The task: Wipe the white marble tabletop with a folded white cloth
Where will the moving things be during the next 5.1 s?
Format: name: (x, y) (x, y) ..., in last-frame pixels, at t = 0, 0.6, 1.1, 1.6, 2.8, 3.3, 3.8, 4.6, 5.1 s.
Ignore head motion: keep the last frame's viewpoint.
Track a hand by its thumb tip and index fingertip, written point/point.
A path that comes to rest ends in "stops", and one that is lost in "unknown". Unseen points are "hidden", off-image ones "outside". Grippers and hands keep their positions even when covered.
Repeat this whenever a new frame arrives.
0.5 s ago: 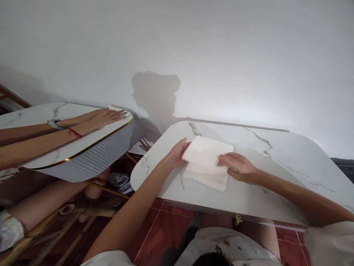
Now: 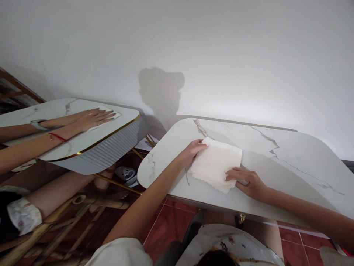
folded white cloth: (215, 164) (215, 161) (216, 161) (217, 163) (169, 136) (195, 122) (185, 137) (186, 171) (196, 138)
left hand: (210, 145)/(210, 142) (213, 139)/(210, 136) (213, 137)/(214, 129) (223, 151)/(226, 142) (167, 133)/(172, 126) (192, 118)/(195, 114) (182, 134)/(187, 127) (182, 168)/(182, 155) (194, 135)/(196, 127)
right hand: (236, 179)/(223, 178) (237, 161)/(238, 149) (237, 167)/(235, 149) (224, 163)/(229, 148) (168, 133)/(172, 125) (194, 120)/(197, 114) (183, 137)/(188, 127) (186, 175)/(187, 159) (197, 138)/(198, 129)

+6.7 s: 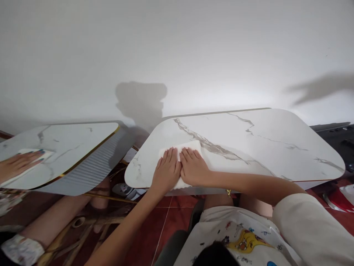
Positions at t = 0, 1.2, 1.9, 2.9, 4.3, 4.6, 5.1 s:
folded white cloth: (180, 163) (204, 118) (211, 142) (224, 129) (227, 152) (244, 165) (242, 130)
left hand: (178, 162)/(177, 148) (203, 114)/(204, 110) (210, 140)/(211, 132) (222, 126)/(219, 119) (225, 152)/(227, 137) (243, 164)/(241, 147) (242, 128)/(241, 120)
right hand: (180, 167)/(180, 152) (204, 117)/(204, 111) (213, 145)/(212, 134) (226, 127)/(224, 120) (229, 154)/(230, 141) (248, 167)/(246, 150) (246, 130)/(245, 122)

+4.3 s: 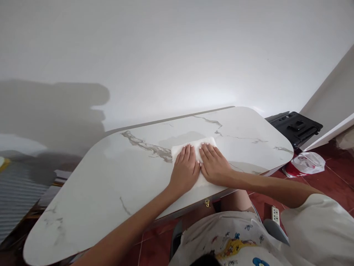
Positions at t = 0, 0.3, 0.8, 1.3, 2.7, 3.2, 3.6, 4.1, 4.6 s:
folded white cloth: (197, 161) (217, 171) (210, 132) (209, 115) (243, 135) (226, 112) (245, 112) (269, 131) (238, 165)
left hand: (196, 161)/(195, 144) (216, 170)/(212, 152) (210, 130)/(208, 122) (210, 114)/(207, 108) (246, 133)/(241, 123) (230, 111)/(224, 106) (250, 110)/(245, 104) (275, 132)/(268, 121) (240, 166)/(239, 149)
right hand: (200, 163)/(200, 148) (222, 172)/(217, 154) (215, 132)/(213, 123) (213, 115)/(212, 108) (248, 133)/(244, 123) (230, 112)/(226, 106) (250, 109)/(247, 105) (275, 133)/(269, 125) (243, 168)/(238, 151)

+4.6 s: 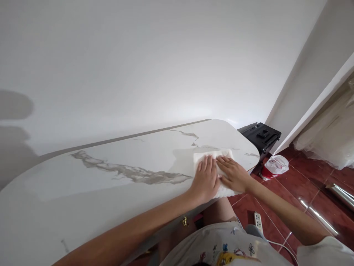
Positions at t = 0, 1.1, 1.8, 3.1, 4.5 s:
folded white cloth: (216, 174) outside (68, 158) (84, 236) (140, 147)
left hand: (217, 175)/(215, 159) outside (58, 154)/(66, 146) (71, 237)/(77, 209) (139, 144)/(139, 136)
right hand: (220, 176)/(215, 160) outside (59, 159)/(65, 148) (75, 249)/(79, 215) (141, 148)/(141, 138)

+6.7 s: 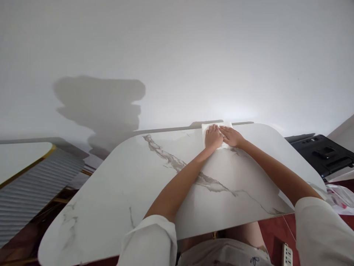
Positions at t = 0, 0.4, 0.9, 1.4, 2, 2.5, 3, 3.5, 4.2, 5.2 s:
folded white cloth: (218, 135) (220, 160) (248, 203) (234, 153) (233, 130) (244, 150) (273, 188) (261, 152) (259, 130) (290, 191)
left hand: (219, 133)/(217, 126) (223, 158)/(218, 145) (244, 203)/(242, 177) (234, 150)/(234, 141) (234, 128)/(231, 121) (245, 149)/(243, 138) (277, 188)/(270, 168) (266, 149)/(261, 139) (264, 128)/(259, 121) (297, 192)/(289, 171)
right hand: (223, 137)/(219, 128) (226, 164)/(220, 150) (256, 211)/(242, 186) (238, 151)/(232, 142) (237, 129)/(233, 123) (249, 149)/(243, 139) (283, 187)/(271, 170) (268, 150)/(260, 140) (265, 129)/(258, 123) (297, 193)/(286, 176)

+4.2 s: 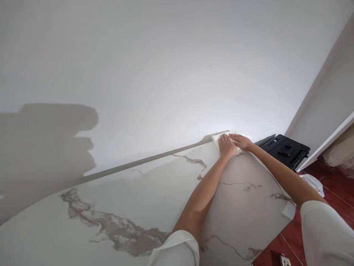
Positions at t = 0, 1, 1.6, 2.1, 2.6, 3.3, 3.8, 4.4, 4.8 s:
folded white cloth: (228, 144) (266, 214) (227, 161) (205, 151) (216, 179) (193, 232) (184, 165) (160, 171) (162, 226)
left hand: (231, 142)/(227, 135) (272, 215)/(260, 189) (230, 160)/(226, 149) (208, 149)/(206, 141) (218, 179)/(214, 164) (194, 234)/(191, 206) (182, 162)/(182, 153) (158, 170)/(159, 159) (161, 229)/(164, 202)
right hand: (233, 142)/(226, 137) (273, 214)/(258, 195) (232, 160)/(225, 150) (210, 148)/(206, 142) (221, 178)/(213, 166) (200, 236)/(189, 211) (186, 164)/(182, 154) (162, 171)/(159, 160) (166, 230)/(163, 205)

